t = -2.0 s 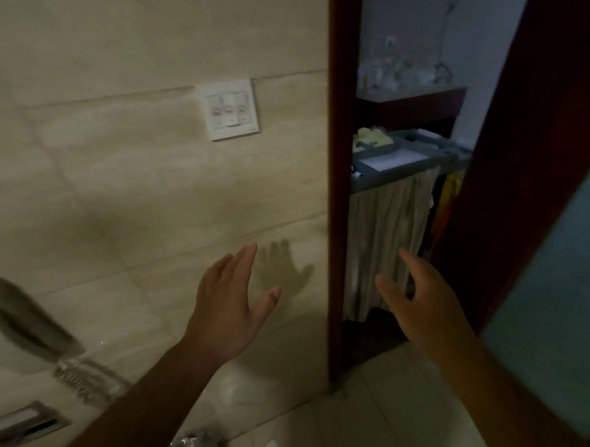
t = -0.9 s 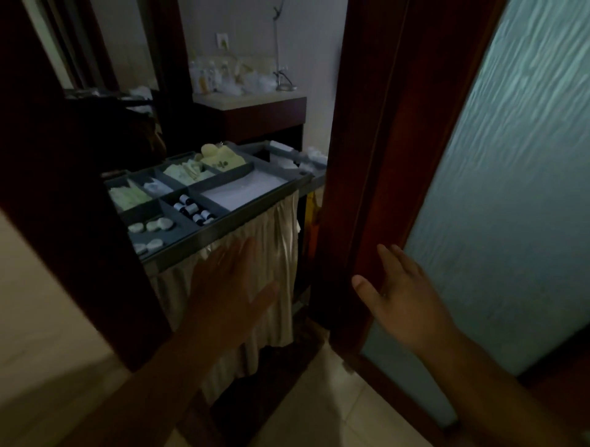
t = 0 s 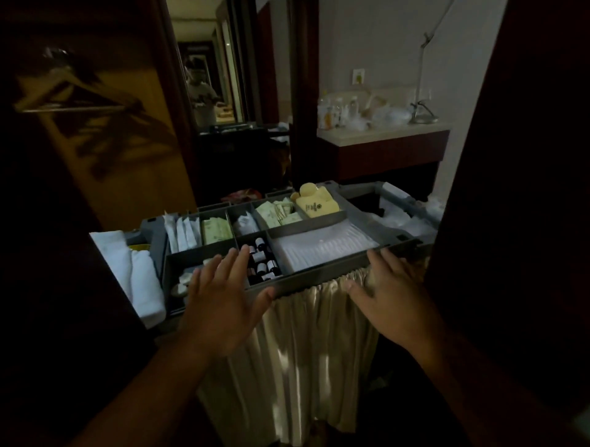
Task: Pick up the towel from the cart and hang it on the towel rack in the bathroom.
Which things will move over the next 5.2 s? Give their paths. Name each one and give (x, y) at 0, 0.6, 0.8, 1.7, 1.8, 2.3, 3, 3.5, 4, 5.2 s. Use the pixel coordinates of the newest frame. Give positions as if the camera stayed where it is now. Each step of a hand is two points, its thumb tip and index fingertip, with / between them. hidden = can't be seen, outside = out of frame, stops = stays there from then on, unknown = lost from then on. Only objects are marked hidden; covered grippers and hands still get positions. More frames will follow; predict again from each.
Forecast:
white quilted towel: (112, 256) (112, 256) (112, 256) (112, 256) (112, 256) (112, 256) (127, 245) (151, 235) (166, 238) (173, 254)
left hand: (272, 286)/(246, 239) (285, 209)/(263, 188) (258, 208)/(236, 191) (162, 260)/(140, 270) (161, 268)/(140, 274) (144, 276)/(126, 281) (144, 294)/(144, 262) (143, 270)/(93, 274) (137, 271)/(128, 280) (139, 281)/(133, 293)
right hand: (345, 276)/(369, 243) (341, 207)/(360, 186) (307, 200)/(323, 179) (201, 214)/(198, 198) (197, 223)/(192, 208) (177, 241)/(171, 235) (151, 245)/(147, 244) (183, 234)/(174, 234) (184, 219)/(183, 223) (179, 238)/(180, 234)

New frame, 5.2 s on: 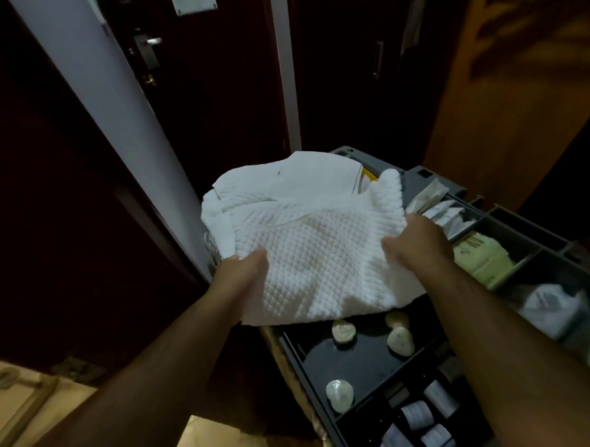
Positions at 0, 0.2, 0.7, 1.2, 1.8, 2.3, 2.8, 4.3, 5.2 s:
white quilted towel: (323, 260) (320, 263) (278, 317) outside outside outside outside outside outside
left hand: (266, 253)/(263, 254) (263, 262)/(264, 257) (230, 280)/(237, 283) (57, 431)/(61, 421) outside outside outside outside outside
right hand: (383, 236)/(397, 230) (380, 235)/(390, 234) (331, 262)/(336, 253) (146, 394)/(158, 375) outside outside outside outside outside

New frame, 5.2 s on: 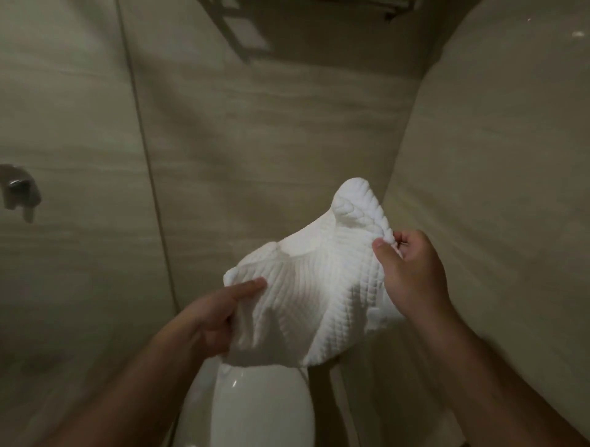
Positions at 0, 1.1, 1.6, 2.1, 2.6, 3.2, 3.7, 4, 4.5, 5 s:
white quilted towel: (313, 290) outside outside outside outside outside outside outside outside outside
left hand: (269, 287)/(272, 297) outside outside outside outside outside outside outside outside outside
right hand: (379, 238)/(387, 237) outside outside outside outside outside outside outside outside outside

